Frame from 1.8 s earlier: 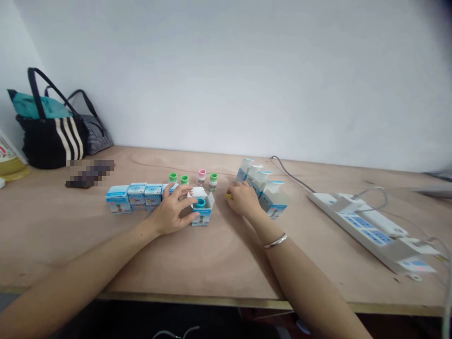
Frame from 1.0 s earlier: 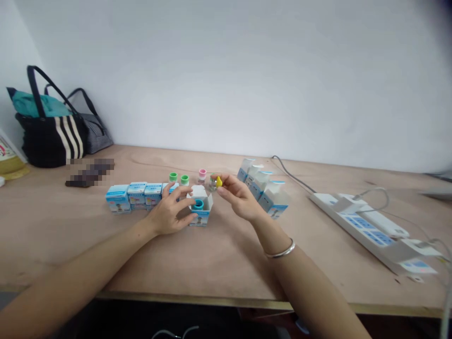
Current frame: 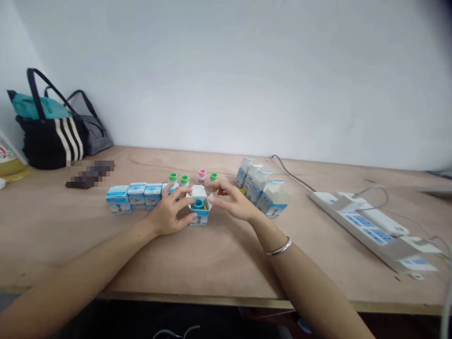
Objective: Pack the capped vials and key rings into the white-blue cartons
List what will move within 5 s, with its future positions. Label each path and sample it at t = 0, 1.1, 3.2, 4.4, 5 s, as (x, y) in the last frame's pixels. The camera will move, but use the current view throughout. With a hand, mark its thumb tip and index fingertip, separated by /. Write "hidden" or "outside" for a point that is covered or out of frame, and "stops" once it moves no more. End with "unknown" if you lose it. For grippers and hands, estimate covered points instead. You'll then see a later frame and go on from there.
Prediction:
white-blue carton: (200, 211) (199, 212) (142, 209) (161, 203) (155, 192)
white-blue carton: (258, 188) (258, 188) (258, 188) (249, 169) (194, 185)
right hand: (210, 198)/(207, 187) (203, 209)/(203, 204) (140, 222)/(137, 189) (239, 176)/(236, 173) (191, 197)/(191, 177)

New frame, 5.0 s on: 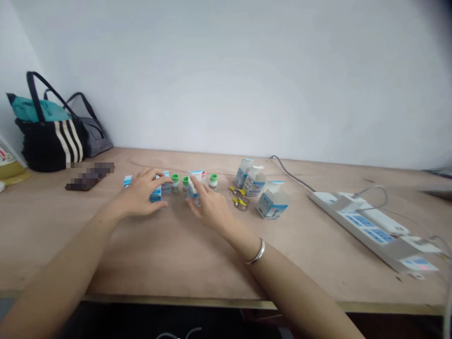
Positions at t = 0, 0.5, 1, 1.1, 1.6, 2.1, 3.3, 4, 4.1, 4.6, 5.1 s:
white-blue carton: (195, 187) (197, 192) (196, 208) (195, 209) (195, 207) (195, 211) (195, 210) (197, 211) stops
green-capped vial: (186, 184) (186, 184) (186, 184) (186, 184) (194, 179) (199, 187) (195, 203) stops
key ring with yellow tag: hidden hidden hidden hidden hidden hidden (232, 191) (215, 183) (205, 188) (202, 199) hidden
left hand: (166, 200)/(173, 183) (193, 211)/(199, 187) (194, 211)/(191, 201) (192, 211)/(191, 201) (193, 216)/(191, 200) (193, 216)/(189, 196) (190, 215)/(191, 206) (192, 217)/(194, 206) (193, 217)/(195, 206) (193, 216)/(195, 207) (194, 215)/(188, 196)
right hand: (191, 198)/(191, 178) (204, 184)/(206, 177) (206, 191)/(206, 190) (208, 184)/(206, 183) (197, 182)/(195, 181) (207, 190)/(211, 189) (231, 198)/(232, 197) (216, 183)/(216, 187) (208, 190)/(209, 192) (204, 199)/(208, 204) (213, 188)/(216, 194)

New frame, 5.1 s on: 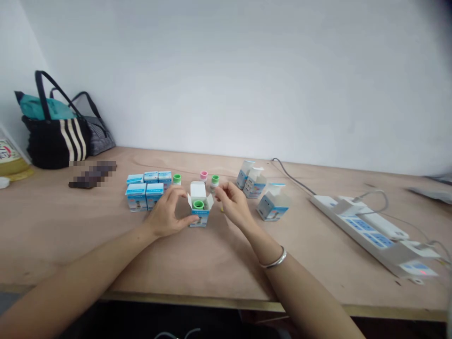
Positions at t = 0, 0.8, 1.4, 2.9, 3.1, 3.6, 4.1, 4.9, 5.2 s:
white-blue carton: (200, 211) (198, 212) (194, 207) (167, 190) stops
white-blue carton: (255, 184) (255, 184) (255, 184) (190, 201) (197, 203) (196, 204) (197, 203) (198, 209) (198, 210)
pink-capped vial: (203, 177) (203, 177) (203, 177) (203, 177) (203, 177) (203, 177) (205, 170) (205, 189) (203, 194)
left hand: (195, 215)/(190, 196) (194, 214)/(190, 207) (192, 211)/(203, 196) (194, 211)/(196, 194) (195, 216)/(196, 202) (193, 212)/(194, 202) stops
right hand: (214, 189)/(217, 194) (203, 205)/(204, 201) (205, 204)/(207, 202) (199, 204)/(195, 195) (204, 199)/(202, 200) (208, 183)/(207, 183) (208, 170)/(209, 171) (211, 188)/(211, 185) (206, 194)/(205, 193)

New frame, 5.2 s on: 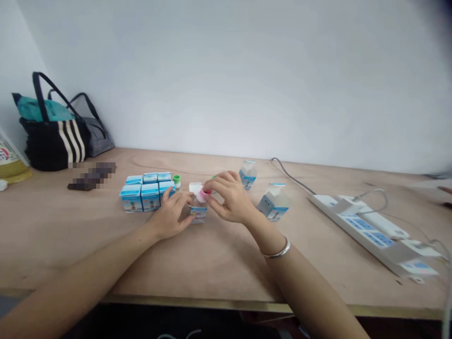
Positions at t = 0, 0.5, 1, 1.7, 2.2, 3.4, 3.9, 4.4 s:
pink-capped vial: (203, 195) (197, 203) (198, 203) (198, 202) hidden hidden hidden hidden
key ring with yellow tag: hidden (227, 205) (224, 209) (204, 189) (202, 193) (198, 202) (200, 206) hidden
left hand: (191, 213)/(193, 205) (191, 214)/(193, 205) (191, 215)/(196, 203) (192, 215)/(198, 199) (193, 216)/(199, 199) (194, 211)/(198, 197) (195, 214)/(196, 202) (196, 217)/(201, 211)
right hand: (206, 195)/(205, 194) (226, 205)/(226, 205) (224, 210)/(223, 210) (200, 188)/(204, 192) (197, 190)/(202, 191) (198, 196)/(202, 196) (202, 197)/(204, 192) (201, 203)/(201, 196)

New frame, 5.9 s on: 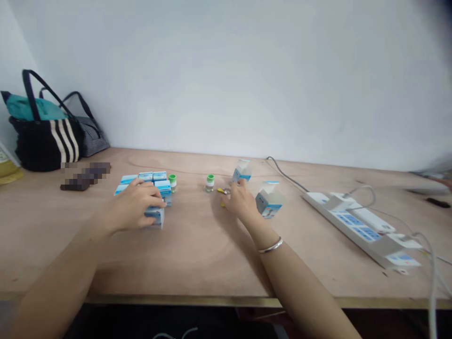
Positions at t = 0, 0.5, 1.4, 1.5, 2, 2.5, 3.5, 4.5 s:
white-blue carton: (155, 215) (133, 207) stops
white-blue carton: (242, 172) (242, 171) (192, 201) (194, 204) (195, 205) (194, 203) (193, 209) (193, 210)
green-capped vial: (172, 182) (172, 182) (172, 182) (172, 182) (172, 182) (172, 182) (201, 186) (195, 201)
left hand: (155, 214)/(164, 209) (133, 203)/(141, 195) (192, 214)/(196, 190) (193, 215)/(196, 193) (190, 213)/(192, 206) (188, 212)/(190, 208) (187, 212)/(188, 206) (189, 212)/(192, 202)
right hand: (223, 194)/(228, 188) (228, 181)/(233, 174) (200, 201)/(194, 195) (202, 198)/(199, 195) (204, 201)/(199, 192) (192, 170)/(183, 170) (208, 184)/(211, 183) (227, 207)/(234, 211)

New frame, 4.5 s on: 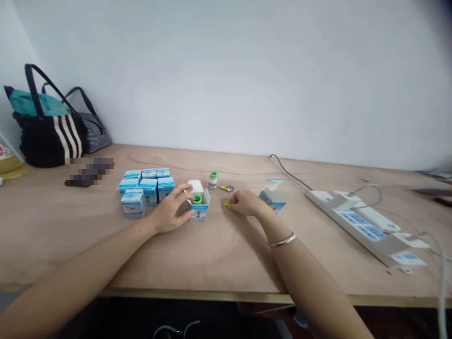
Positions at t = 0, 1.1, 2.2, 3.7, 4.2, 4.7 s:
white-blue carton: (198, 207) (198, 208) (199, 207) (199, 208) (199, 209) (157, 206)
key ring with yellow tag: (227, 202) (198, 197) (204, 202) hidden hidden hidden
left hand: (192, 209)/(195, 199) (192, 210)/(196, 198) (193, 209)/(192, 189) (195, 209)/(195, 192) (198, 213)/(206, 195) (157, 205)/(168, 198)
right hand: (230, 205)/(237, 209) (200, 207)/(200, 193) (212, 185)/(213, 186) (203, 200)/(201, 200) (204, 205)/(204, 200) (239, 199)/(250, 197)

